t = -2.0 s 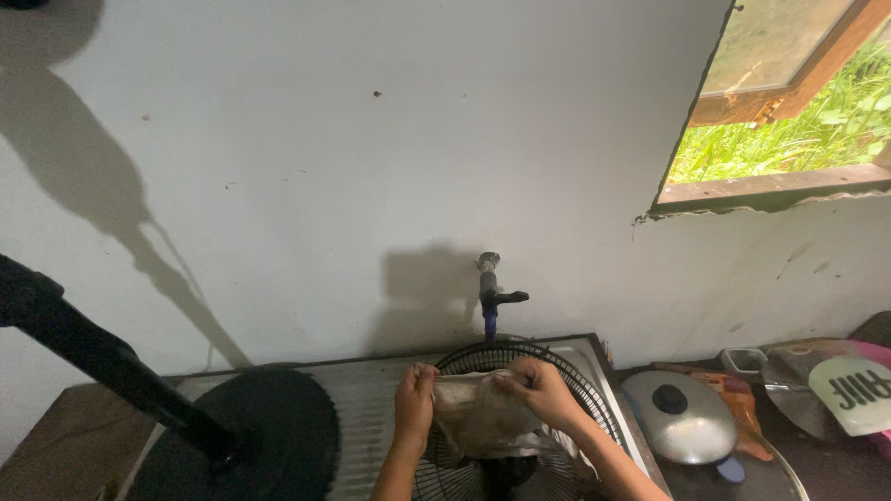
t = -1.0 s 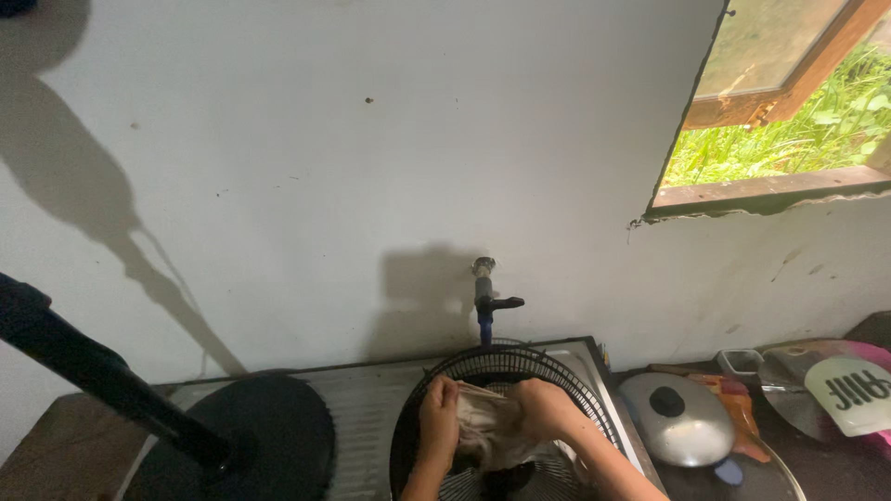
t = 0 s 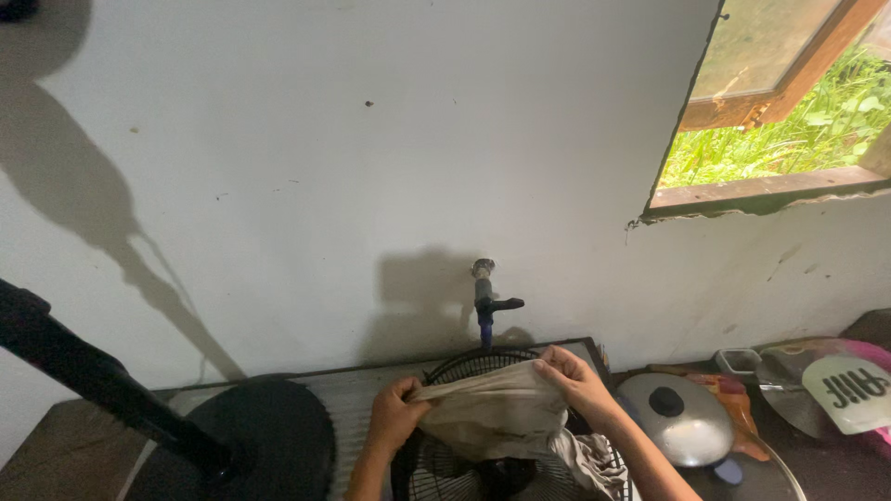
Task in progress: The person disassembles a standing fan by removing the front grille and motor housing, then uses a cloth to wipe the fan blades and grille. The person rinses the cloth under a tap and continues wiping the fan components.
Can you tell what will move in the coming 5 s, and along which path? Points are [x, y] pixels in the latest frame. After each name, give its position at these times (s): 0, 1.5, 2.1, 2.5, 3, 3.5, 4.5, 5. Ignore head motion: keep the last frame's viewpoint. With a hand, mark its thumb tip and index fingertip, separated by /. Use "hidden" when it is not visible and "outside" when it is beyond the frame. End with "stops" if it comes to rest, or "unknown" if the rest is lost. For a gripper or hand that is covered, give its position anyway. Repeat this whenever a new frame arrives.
grey-beige cloth: [494, 413] [491, 405] [491, 401] [492, 404] [505, 409] [508, 411] [440, 374] [505, 401]
left hand: [434, 400]/[425, 399] [412, 378]/[405, 387] [389, 386]/[391, 388] [396, 375]/[408, 377] [444, 400]/[440, 392] [478, 396]/[472, 400] [346, 330]/[366, 328] [450, 420]/[416, 387]
right hand: [539, 363]/[540, 374] [574, 344]/[556, 347] [588, 338]/[577, 352] [574, 345]/[557, 355] [564, 352]/[549, 365] [547, 362]/[534, 367] [526, 411]/[521, 399] [546, 354]/[536, 344]

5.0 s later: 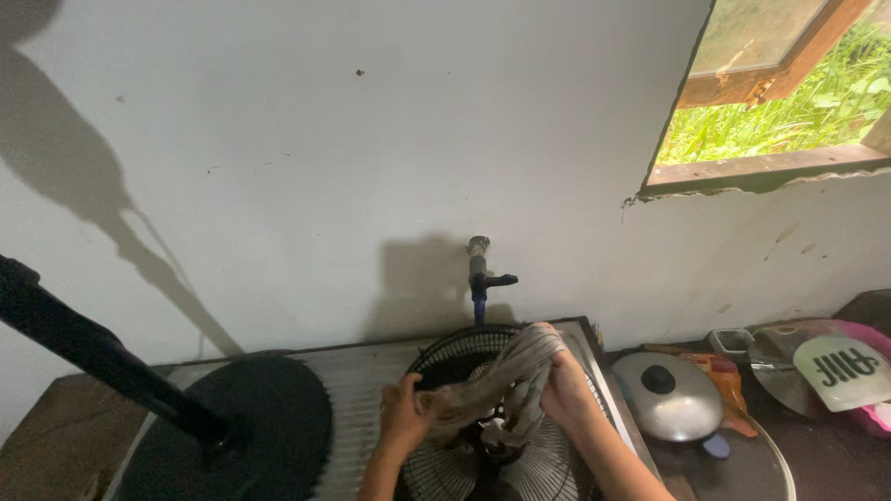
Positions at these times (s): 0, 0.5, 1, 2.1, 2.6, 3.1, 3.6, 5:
grey-beige cloth: [501, 383] [480, 374] [480, 384] [474, 367] [484, 376] [484, 377] [485, 382] [457, 384]
left hand: [446, 401]/[412, 368] [454, 389]/[441, 343] [465, 359]/[446, 328] [464, 306]/[466, 279] [483, 343]/[480, 341] [446, 340]/[444, 326] [478, 357]/[474, 338] [453, 389]/[443, 374]
right hand: [543, 336]/[533, 326] [531, 401]/[517, 364] [478, 410]/[477, 401] [471, 337]/[465, 350] [475, 382]/[488, 396] [489, 348]/[487, 367] [481, 358]/[482, 380] [471, 395]/[456, 354]

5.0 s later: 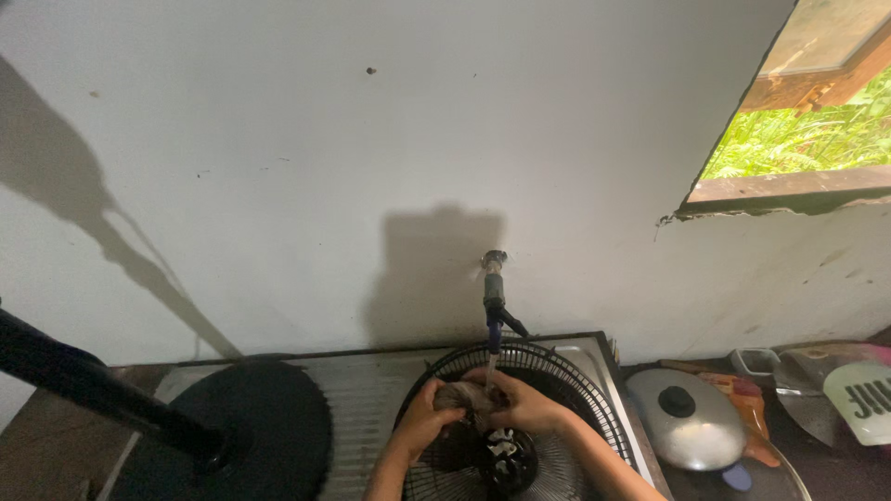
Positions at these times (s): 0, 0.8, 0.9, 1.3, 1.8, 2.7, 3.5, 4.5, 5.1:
grey-beige cloth: [466, 408] [492, 388] [491, 388] [490, 387] [483, 388] [491, 388] [499, 408] [504, 393] [506, 407]
black tap handle: [514, 324] [514, 324] [514, 324] [514, 324] [514, 324] [514, 324] [514, 324] [514, 324] [530, 305]
left hand: [462, 412]/[451, 392] [505, 394]/[487, 376] [504, 394]/[486, 377] [506, 393]/[483, 380] [493, 392]/[475, 378] [481, 365]/[474, 361] [519, 376]/[504, 382] [514, 343]/[500, 299] [549, 303]/[522, 307]
right hand: [483, 426]/[466, 375] [500, 410]/[501, 384] [489, 421]/[488, 396] [499, 407]/[493, 406] [572, 353]/[576, 353] [520, 372]/[487, 380] [484, 425]/[481, 425] [481, 403]/[481, 406] [488, 422]/[481, 410]

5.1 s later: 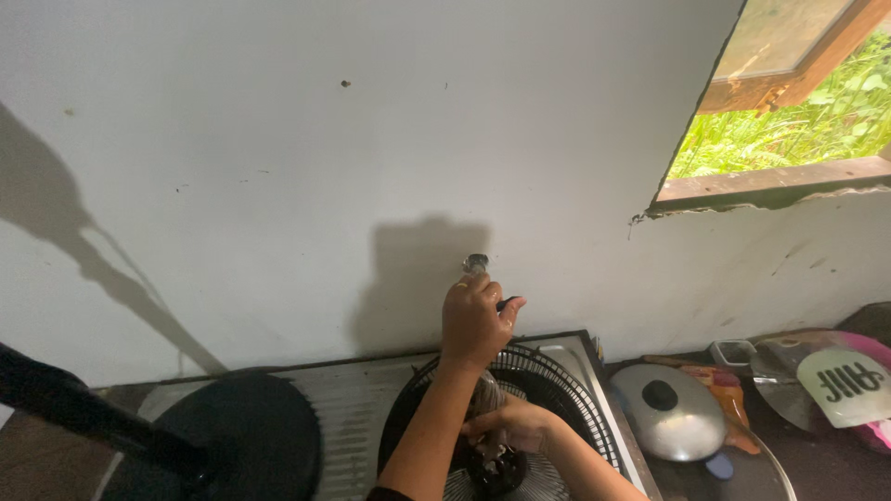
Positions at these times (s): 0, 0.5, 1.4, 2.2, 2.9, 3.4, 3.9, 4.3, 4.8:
grey-beige cloth: [487, 406] [498, 423] [486, 425] [484, 414] [491, 461] [490, 433] [491, 441] [496, 441] [504, 429]
left hand: [525, 301]/[498, 306] [481, 430]/[502, 407] [474, 416]/[475, 414] [487, 441]/[458, 415] [483, 456]/[495, 432] [481, 435]/[483, 427] [494, 475]/[490, 452] [486, 453]/[483, 430] [504, 480]/[488, 434]
right hand: [470, 422]/[463, 410] [501, 439]/[498, 440] [477, 432]/[486, 421] [478, 435]/[475, 417] [479, 492]/[477, 466] [498, 435]/[503, 434] [503, 451]/[495, 421] [513, 448]/[500, 429] [543, 410]/[514, 412]

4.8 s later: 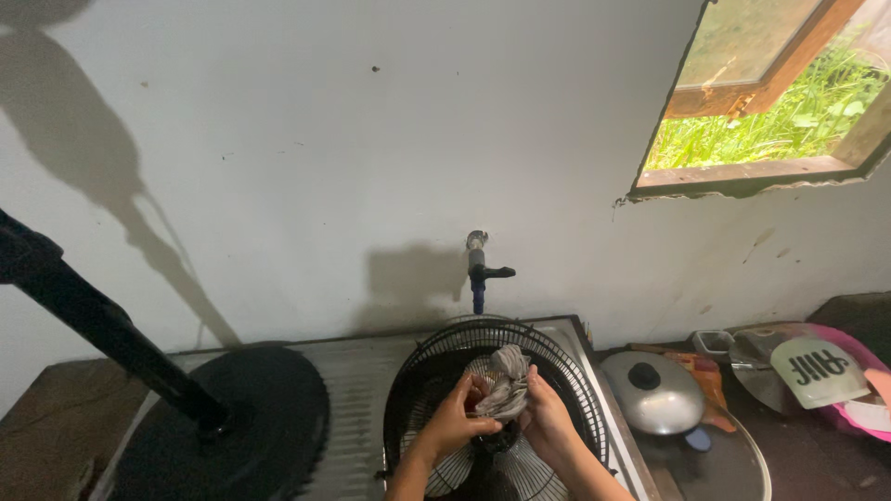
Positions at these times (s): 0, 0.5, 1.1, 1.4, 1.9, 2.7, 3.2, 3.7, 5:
grey-beige cloth: [503, 385] [487, 401] [465, 371] [485, 391] [497, 374] [455, 395] [441, 371] [450, 359] [466, 366]
left hand: [502, 424]/[489, 390] [471, 384]/[468, 389] [359, 338]/[364, 344] [381, 374]/[374, 377] [453, 368]/[450, 356] [408, 349]/[399, 322] [376, 315]/[370, 316] [361, 300]/[361, 306] [381, 319]/[385, 333]
right hand: [536, 371]/[512, 374] [497, 397]/[495, 381] [583, 379]/[576, 366] [580, 343]/[557, 340] [566, 328]/[530, 337] [528, 435]/[516, 374] [528, 344]/[519, 329] [563, 347]/[562, 326] [571, 323]/[570, 320]

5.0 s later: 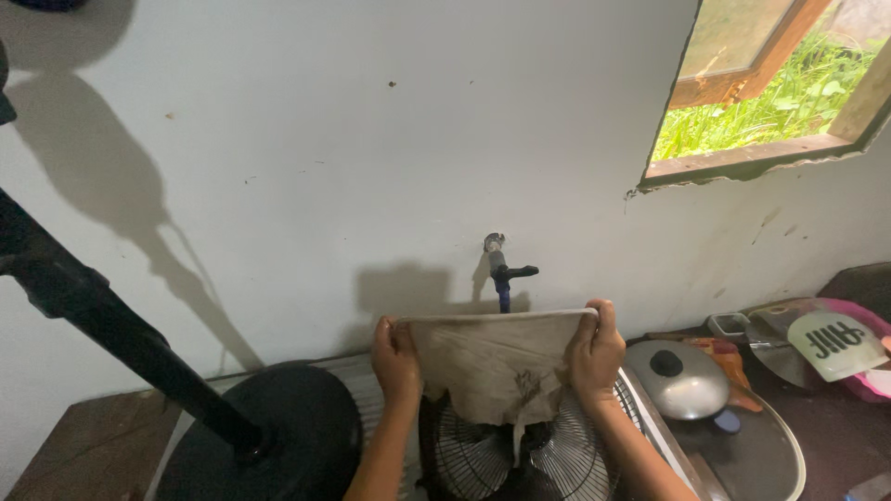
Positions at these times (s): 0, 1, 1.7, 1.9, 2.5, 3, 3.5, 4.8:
grey-beige cloth: [491, 362] [492, 357] [496, 357] [496, 352] [502, 377] [494, 389] [499, 385] [501, 382]
left hand: [403, 323]/[407, 337] [409, 317]/[392, 326] [400, 332]/[394, 320] [403, 324]/[392, 309] [431, 388]/[398, 327] [424, 374]/[396, 337] [431, 361]/[400, 332] [396, 356]/[420, 347]
right hand: [591, 310]/[589, 307] [600, 302]/[594, 303] [607, 320]/[606, 315] [600, 313]/[591, 306] [589, 377]/[584, 320] [580, 347]/[575, 331] [574, 349]/[572, 323] [606, 347]/[584, 351]

